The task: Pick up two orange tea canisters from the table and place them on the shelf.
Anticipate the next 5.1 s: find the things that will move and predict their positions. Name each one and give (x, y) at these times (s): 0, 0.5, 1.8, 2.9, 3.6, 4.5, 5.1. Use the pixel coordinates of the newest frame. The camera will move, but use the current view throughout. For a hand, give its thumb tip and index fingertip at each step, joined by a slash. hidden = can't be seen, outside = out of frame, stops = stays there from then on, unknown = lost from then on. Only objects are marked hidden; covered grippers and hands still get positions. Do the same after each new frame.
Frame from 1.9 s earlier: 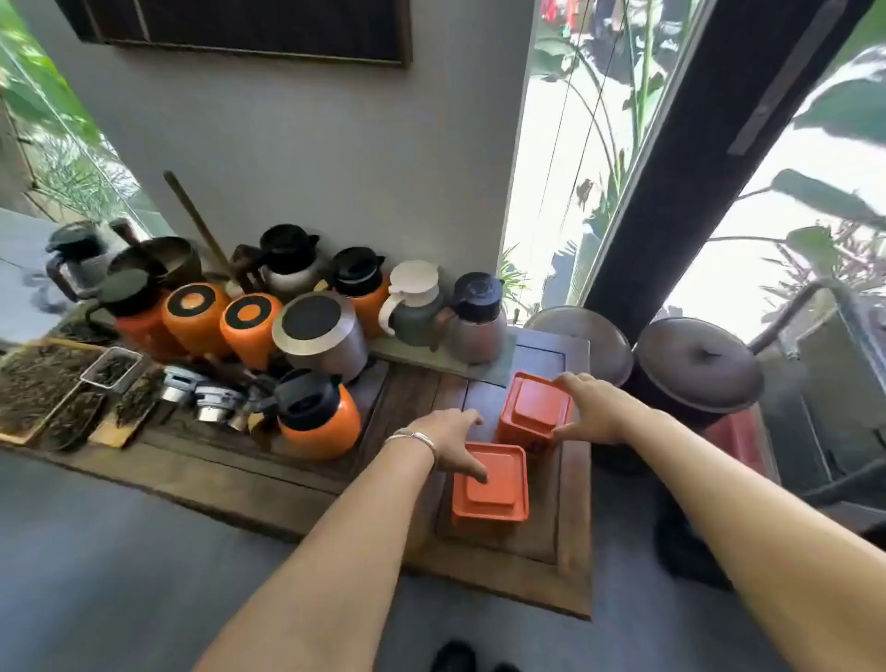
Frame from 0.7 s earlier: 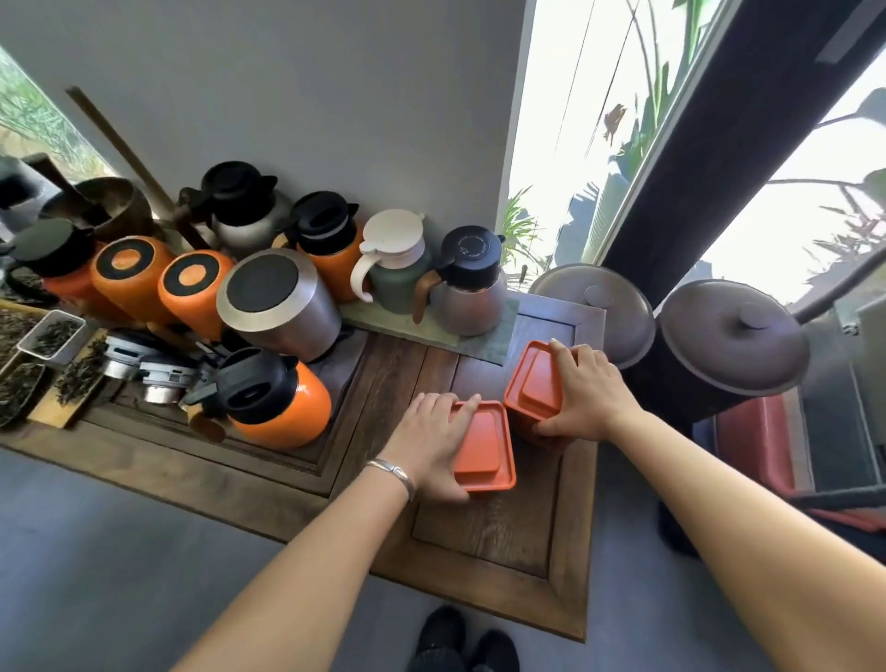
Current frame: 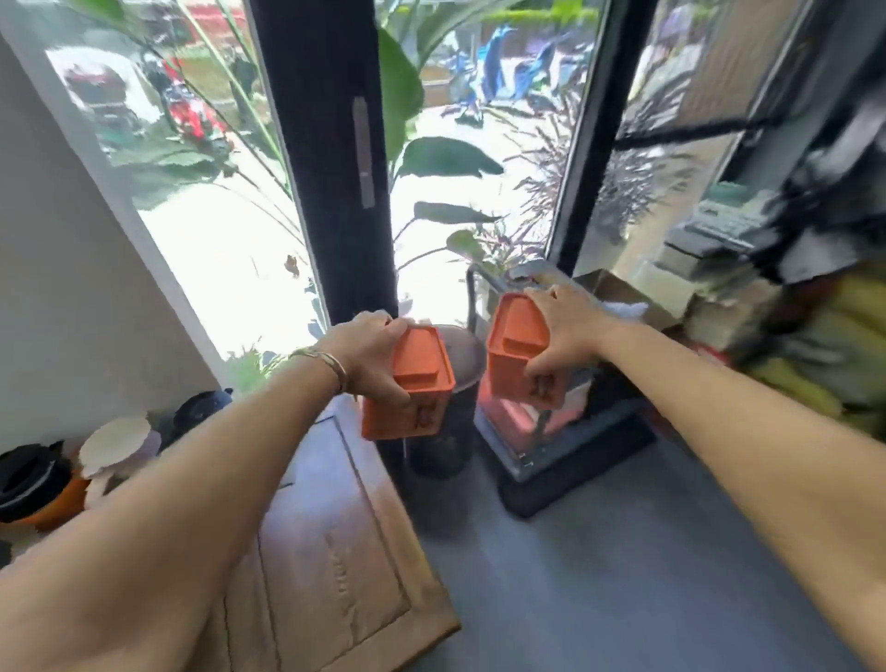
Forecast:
orange square tea canister: (410, 385) (871, 346) outside outside outside outside outside
orange square tea canister: (525, 351) outside hidden outside outside outside outside
left hand: (416, 401)/(416, 323) outside outside outside outside outside outside
right hand: (518, 375)/(524, 296) outside unknown

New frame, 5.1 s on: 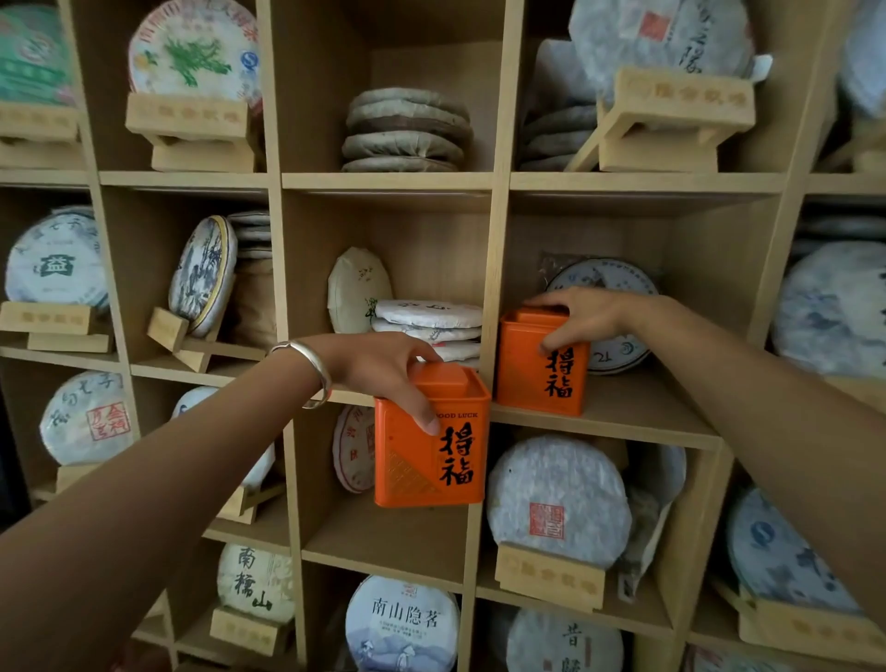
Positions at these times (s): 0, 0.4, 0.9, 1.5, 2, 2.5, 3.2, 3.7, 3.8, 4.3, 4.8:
orange square tea canister: (432, 436) (439, 438) (508, 444) (663, 459) (694, 388) (651, 387) (654, 380) stops
left hand: (439, 422)/(445, 368) (444, 423)/(451, 364) (519, 424)/(525, 365) (684, 444)/(684, 341) (650, 379)/(610, 324) (628, 394)/(601, 352) (620, 406)/(597, 387) (608, 413)/(595, 408) (610, 411)/(596, 408) (611, 410)/(598, 410) (615, 419)/(601, 411)
right hand: (537, 346)/(523, 299) (541, 335)/(540, 284) (612, 458)/(597, 359) (679, 502)/(706, 379) (705, 403)/(740, 350) (654, 393)/(703, 349) (666, 405)/(698, 400) (685, 428)/(687, 410) (685, 428)/(685, 409) (689, 428)/(689, 410) (689, 429)/(686, 423)

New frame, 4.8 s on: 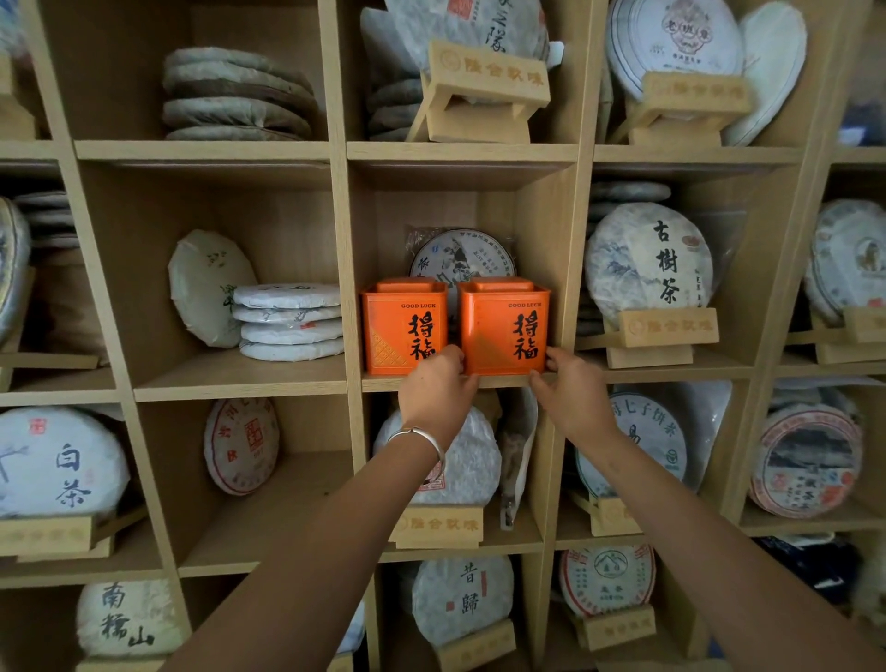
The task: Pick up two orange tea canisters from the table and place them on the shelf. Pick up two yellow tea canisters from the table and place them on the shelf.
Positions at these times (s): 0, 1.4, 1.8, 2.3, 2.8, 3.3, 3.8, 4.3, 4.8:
left hand: (473, 371)/(462, 366) (413, 303)/(432, 277) (420, 304)/(439, 283) (418, 305)/(438, 284) (417, 307)/(435, 286) (390, 349)/(399, 307) (391, 419)/(401, 383) (593, 486)/(611, 444) unknown
right hand: (533, 370)/(531, 365) (417, 369)/(434, 332) (425, 374)/(437, 337) (435, 375)/(440, 340) (435, 377)/(440, 340) (435, 393)/(444, 361) (469, 409)/(479, 376) (689, 511)/(739, 462) unknown

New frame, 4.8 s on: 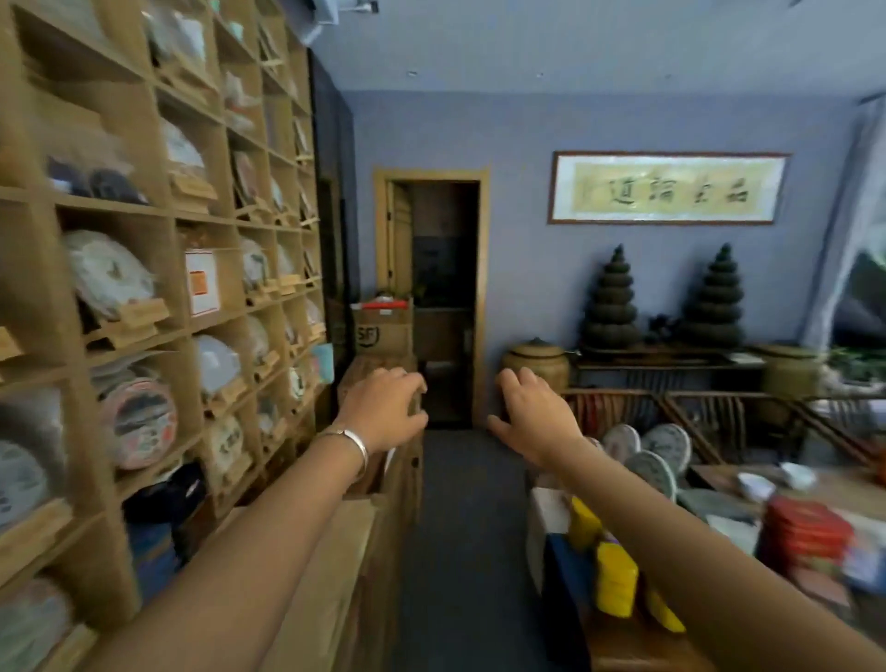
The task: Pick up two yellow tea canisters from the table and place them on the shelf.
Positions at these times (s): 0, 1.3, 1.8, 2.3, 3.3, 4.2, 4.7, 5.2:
yellow tea canister: (616, 579) (616, 579) (619, 577) (621, 579) (578, 572) outside hidden hidden
yellow tea canister: (664, 607) (664, 607) (666, 617) (665, 618) (612, 562) outside hidden hidden
left hand: (427, 407)/(425, 384) (623, 539)/(619, 519) (627, 583)/(620, 544) (631, 588)/(622, 549) (598, 568)/(562, 524) unknown
right hand: (488, 414)/(500, 384) (675, 550)/(662, 515) (684, 597)/(647, 549) (687, 598)/(647, 550) (639, 552)/(609, 510) outside unknown

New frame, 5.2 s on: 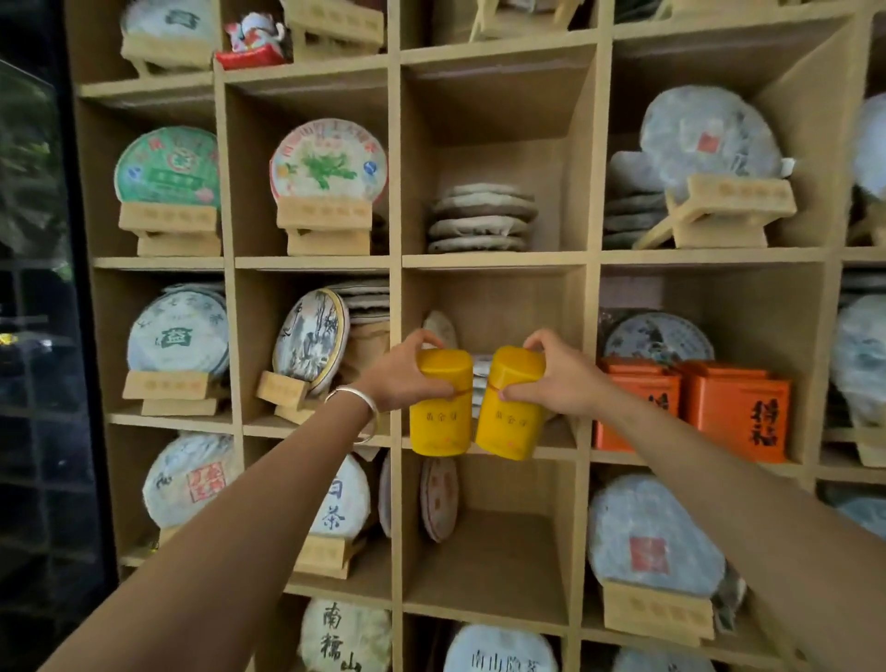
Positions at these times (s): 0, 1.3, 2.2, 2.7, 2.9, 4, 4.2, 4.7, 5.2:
yellow tea canister: (512, 403) (503, 401) (486, 397) stops
left hand: (457, 392)/(444, 346) (463, 390)/(466, 349) (453, 387)/(461, 346) (452, 389)/(459, 348) (452, 391)/(460, 348) (426, 483)/(440, 433) (444, 505)/(459, 445) (462, 492)/(468, 430) (464, 491)/(467, 429)
right hand: (496, 394)/(520, 348) (487, 406)/(532, 350) (474, 421)/(503, 378) (473, 421)/(502, 381) (472, 421)/(501, 381) (484, 473)/(507, 415) (477, 484)/(497, 419) (482, 487)/(486, 425) (480, 491)/(483, 429)

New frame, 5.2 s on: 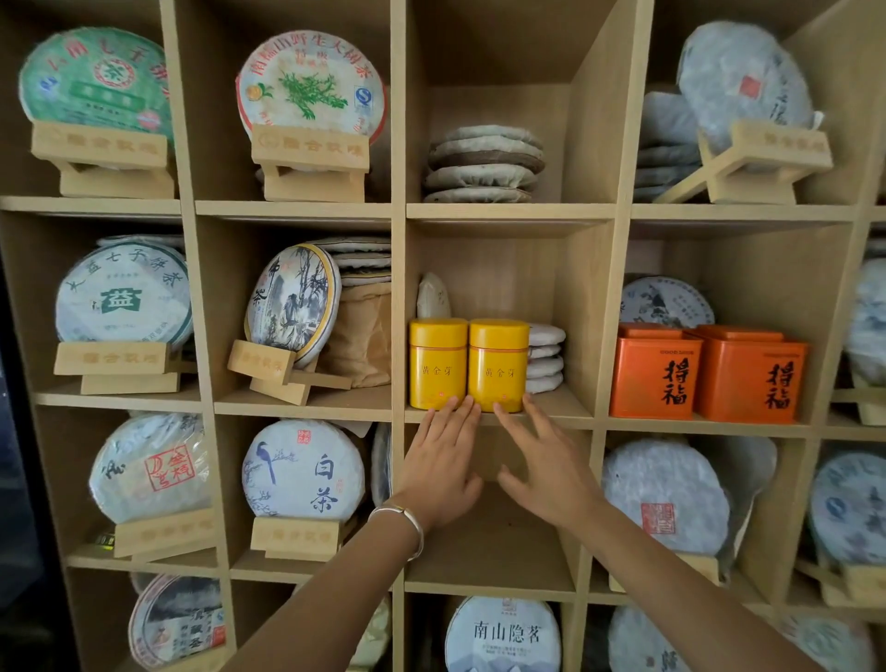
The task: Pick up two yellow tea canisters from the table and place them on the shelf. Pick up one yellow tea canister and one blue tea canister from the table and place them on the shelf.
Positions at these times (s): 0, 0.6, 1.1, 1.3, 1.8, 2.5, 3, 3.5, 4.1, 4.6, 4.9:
left hand: (478, 467)/(478, 400) (481, 466)/(478, 400) (477, 483)/(483, 423) (522, 499)/(531, 437) outside unknown
right hand: (497, 465)/(498, 400) (499, 467)/(498, 401) (531, 485)/(529, 423) (590, 511)/(596, 440) unknown

